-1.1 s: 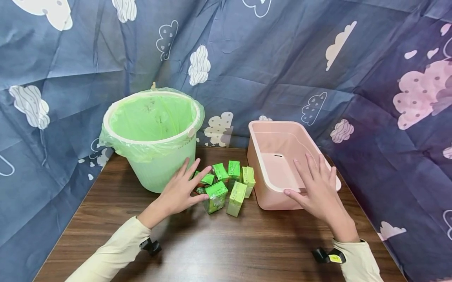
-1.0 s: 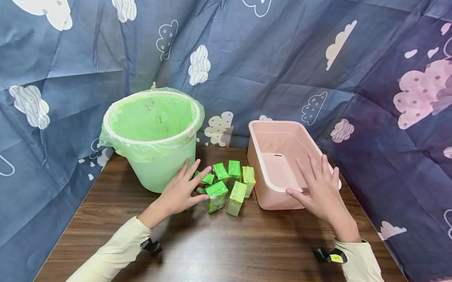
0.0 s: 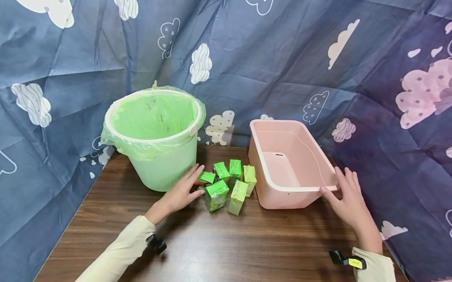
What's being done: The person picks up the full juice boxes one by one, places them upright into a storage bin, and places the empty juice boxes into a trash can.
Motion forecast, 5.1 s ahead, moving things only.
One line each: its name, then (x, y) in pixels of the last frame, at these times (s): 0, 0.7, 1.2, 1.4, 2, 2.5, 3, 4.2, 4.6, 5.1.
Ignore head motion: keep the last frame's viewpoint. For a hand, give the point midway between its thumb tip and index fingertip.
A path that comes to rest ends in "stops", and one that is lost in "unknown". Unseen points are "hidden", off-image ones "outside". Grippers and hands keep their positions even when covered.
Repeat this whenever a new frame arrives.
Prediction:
green and red juice box: (206, 182) (204, 182) (205, 182) (204, 181) (204, 181) (205, 177) (205, 169) (234, 153) (243, 151) (255, 145)
left hand: (212, 178) (211, 176) (211, 176) (210, 176) (207, 177) (209, 171) (208, 162) (237, 144) (247, 142) (259, 134)

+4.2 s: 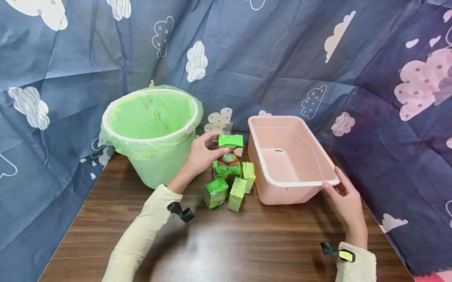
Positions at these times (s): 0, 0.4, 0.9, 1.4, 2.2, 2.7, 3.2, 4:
green and red juice box: (230, 150) (239, 148) (251, 142) (260, 129) (276, 122) (286, 126) (284, 129) (281, 139)
left hand: (234, 141) (243, 139) (255, 131) (264, 117) (280, 111) (290, 116) (289, 120) (285, 133)

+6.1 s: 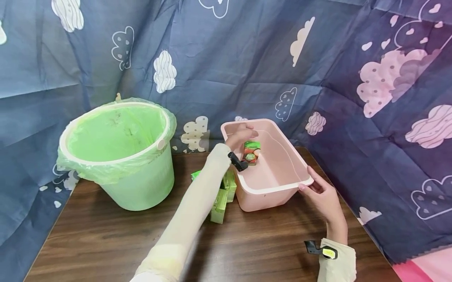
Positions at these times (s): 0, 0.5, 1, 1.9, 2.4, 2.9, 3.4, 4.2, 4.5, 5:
green juice box: (192, 207) (192, 207) (192, 207) (192, 207) (189, 207) (190, 207) (190, 208) (188, 209) (187, 209) (182, 205)
left hand: (263, 134) (249, 130) (225, 150) (200, 182) (200, 196) (202, 202) (201, 203) (199, 202) (198, 203) (193, 199)

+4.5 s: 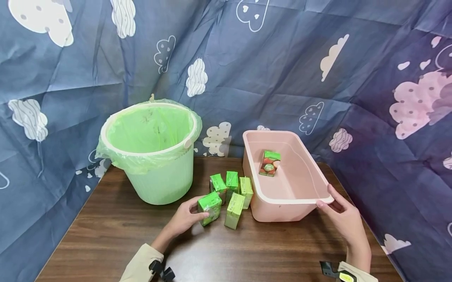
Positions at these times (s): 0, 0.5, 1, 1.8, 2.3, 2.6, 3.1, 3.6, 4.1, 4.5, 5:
green juice box: (210, 208) (205, 204) (202, 195) (223, 179) (246, 168) (265, 163) (280, 158) (292, 150) (290, 144) (289, 147) (290, 157)
left hand: (216, 205) (211, 201) (207, 192) (227, 177) (250, 164) (269, 158) (286, 154) (299, 145) (299, 138) (299, 142) (297, 152)

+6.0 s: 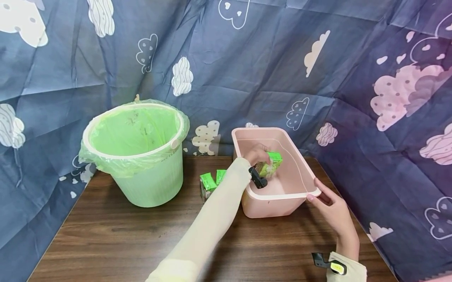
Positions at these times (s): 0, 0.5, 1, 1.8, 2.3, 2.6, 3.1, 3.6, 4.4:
green juice box: (270, 164) (271, 165) (259, 168) stops
left hand: (278, 160) (276, 163) (279, 152) (270, 139) (237, 147) (225, 158) (221, 175) (215, 178) (216, 182)

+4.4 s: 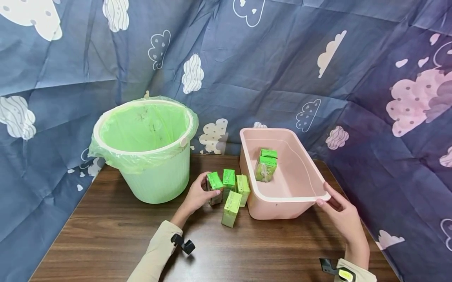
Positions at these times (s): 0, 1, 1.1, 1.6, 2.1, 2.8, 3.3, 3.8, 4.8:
green and red juice box: (215, 188) (210, 184) (209, 184) (211, 181) (223, 168) (252, 152) (271, 145) (294, 149) (298, 160)
left hand: (223, 182) (217, 176) (217, 176) (219, 172) (231, 159) (260, 140) (280, 135) (304, 140) (308, 156)

